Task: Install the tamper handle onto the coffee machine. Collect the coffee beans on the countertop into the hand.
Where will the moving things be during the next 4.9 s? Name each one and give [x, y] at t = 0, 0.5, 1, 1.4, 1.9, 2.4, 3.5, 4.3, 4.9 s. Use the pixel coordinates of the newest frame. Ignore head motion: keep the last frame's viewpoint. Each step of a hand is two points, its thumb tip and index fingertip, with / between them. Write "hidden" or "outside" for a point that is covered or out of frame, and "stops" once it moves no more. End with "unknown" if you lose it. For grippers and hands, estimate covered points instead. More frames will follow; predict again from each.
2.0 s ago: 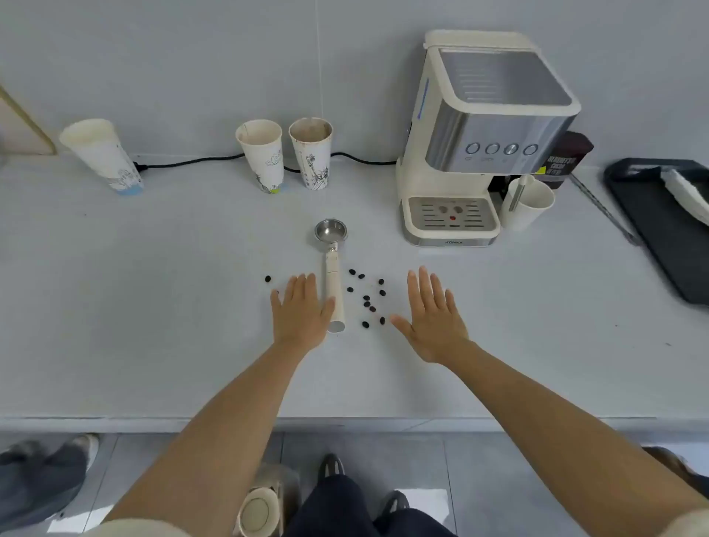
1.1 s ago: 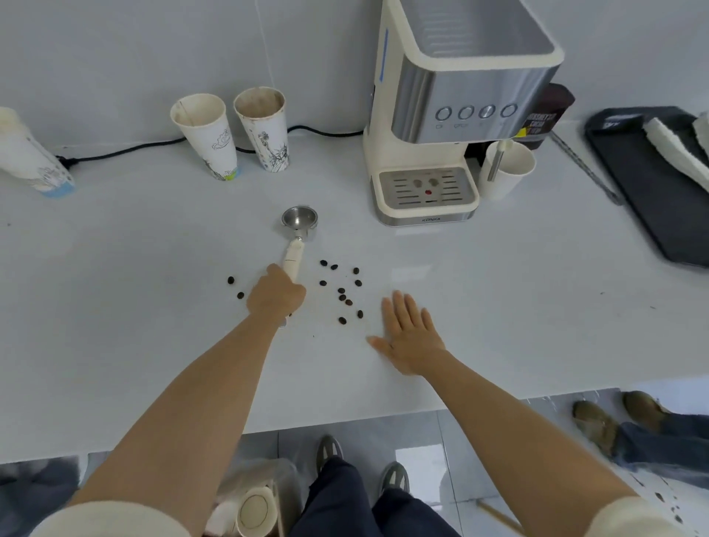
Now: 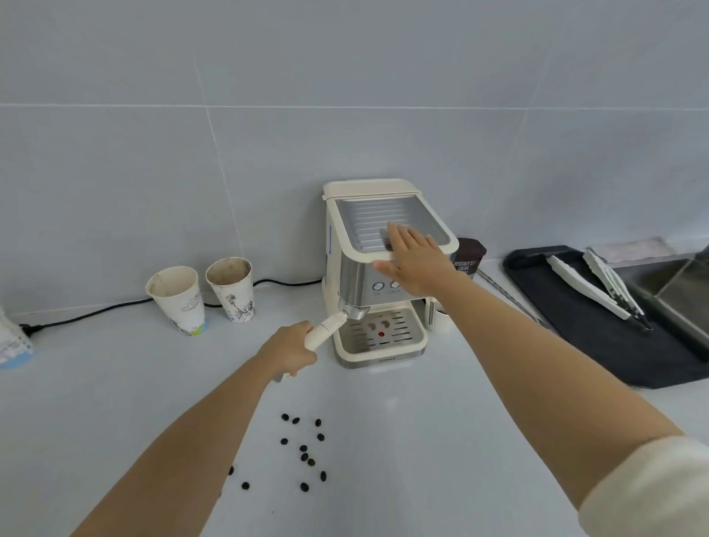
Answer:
cream-handled portafilter (tamper handle): [321, 333] [336, 324] [340, 314] [338, 313] [348, 320] [378, 326] [387, 337] stops
left hand: [308, 357]/[312, 339] [323, 344]/[334, 330] [332, 329]/[343, 319] [330, 327]/[342, 312] [345, 340]/[350, 318] [385, 344]/[373, 332] [383, 349]/[357, 324] [226, 445]/[183, 406] [226, 492]/[167, 459]
right hand: [374, 259]/[391, 221] [374, 263]/[380, 228] [373, 263]/[379, 226] [374, 264]/[380, 227] [373, 263]/[379, 226] [372, 264]/[379, 227] [369, 275]/[390, 234] [277, 409]/[305, 349] [289, 485]/[325, 424]

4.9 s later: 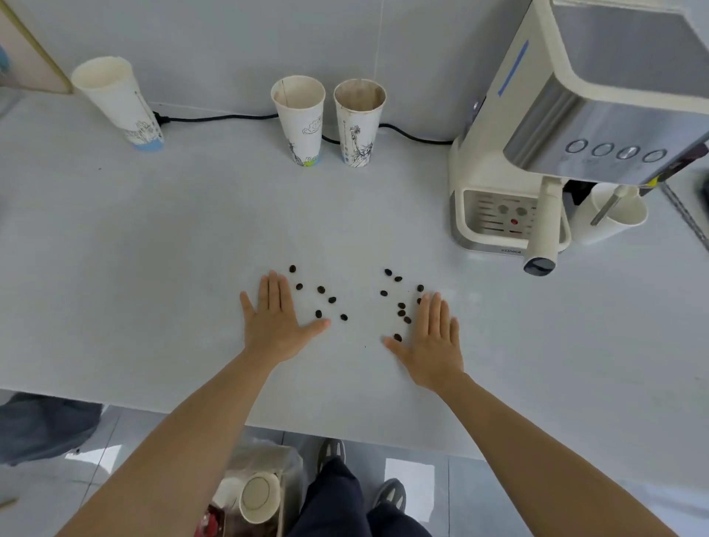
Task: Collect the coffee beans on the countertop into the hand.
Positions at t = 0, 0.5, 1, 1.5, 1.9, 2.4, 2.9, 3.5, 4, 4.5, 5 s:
dark coffee beans: [383, 299] [344, 274] [329, 268] [339, 286] [338, 305] [328, 314] hidden hidden [320, 332] [309, 354] [297, 376]
left hand: [326, 318]/[278, 274] [327, 300]/[304, 248] [348, 331]/[347, 266] [359, 324]/[340, 276] [358, 334]/[332, 284] [284, 312]/[317, 316] [282, 328]/[327, 334] [289, 325]/[334, 332] [321, 318]/[359, 319] [340, 326]/[373, 319] [313, 333]/[349, 337]
right hand: [384, 333]/[431, 294] [383, 304]/[411, 265] [359, 306]/[366, 266] [339, 319]/[350, 286] [356, 321]/[369, 285] [338, 327]/[337, 300] [356, 318]/[357, 322] [352, 325]/[368, 329] [322, 328]/[336, 341] [323, 323]/[330, 347] [368, 309]/[377, 294]

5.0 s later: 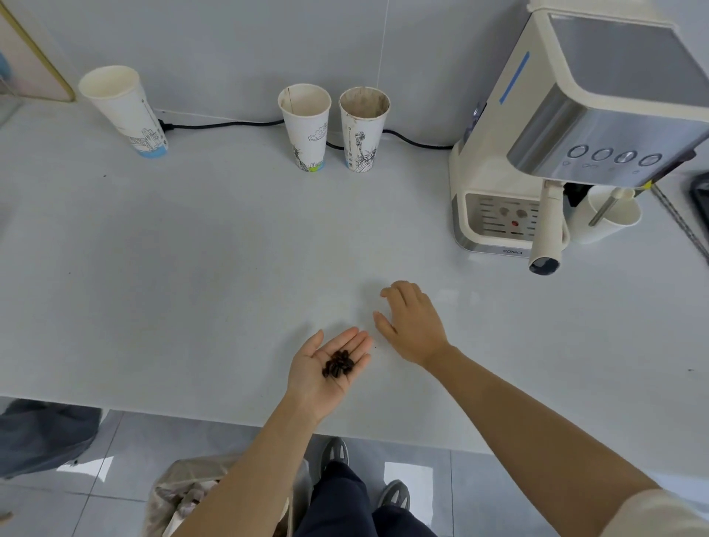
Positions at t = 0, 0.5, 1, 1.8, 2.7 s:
dark coffee beans: [338, 364] [330, 361] [334, 355] [359, 362] [363, 371]
left hand: [325, 332]/[360, 335] [318, 329]/[354, 332] [325, 326]/[360, 327] [357, 332]/[380, 335] [358, 345]/[388, 349]
right hand: [378, 307]/[385, 294] [394, 323]/[396, 329] [392, 299]/[400, 332] [360, 324]/[379, 349] [419, 330]/[424, 318]

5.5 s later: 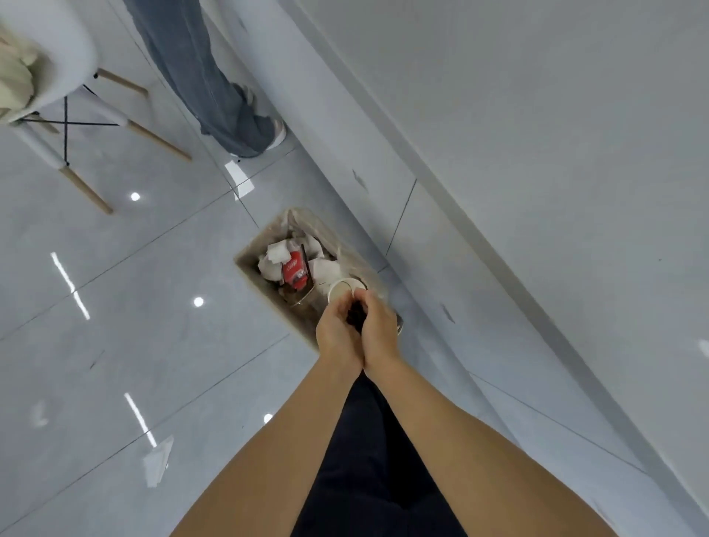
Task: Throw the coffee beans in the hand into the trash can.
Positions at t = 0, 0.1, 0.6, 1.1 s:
dark coffee beans: [357, 316] [356, 313] [349, 304] [347, 289]
left hand: [348, 296]/[360, 297] [348, 296]/[361, 295] [339, 293]/[354, 292] [338, 285]/[350, 290]

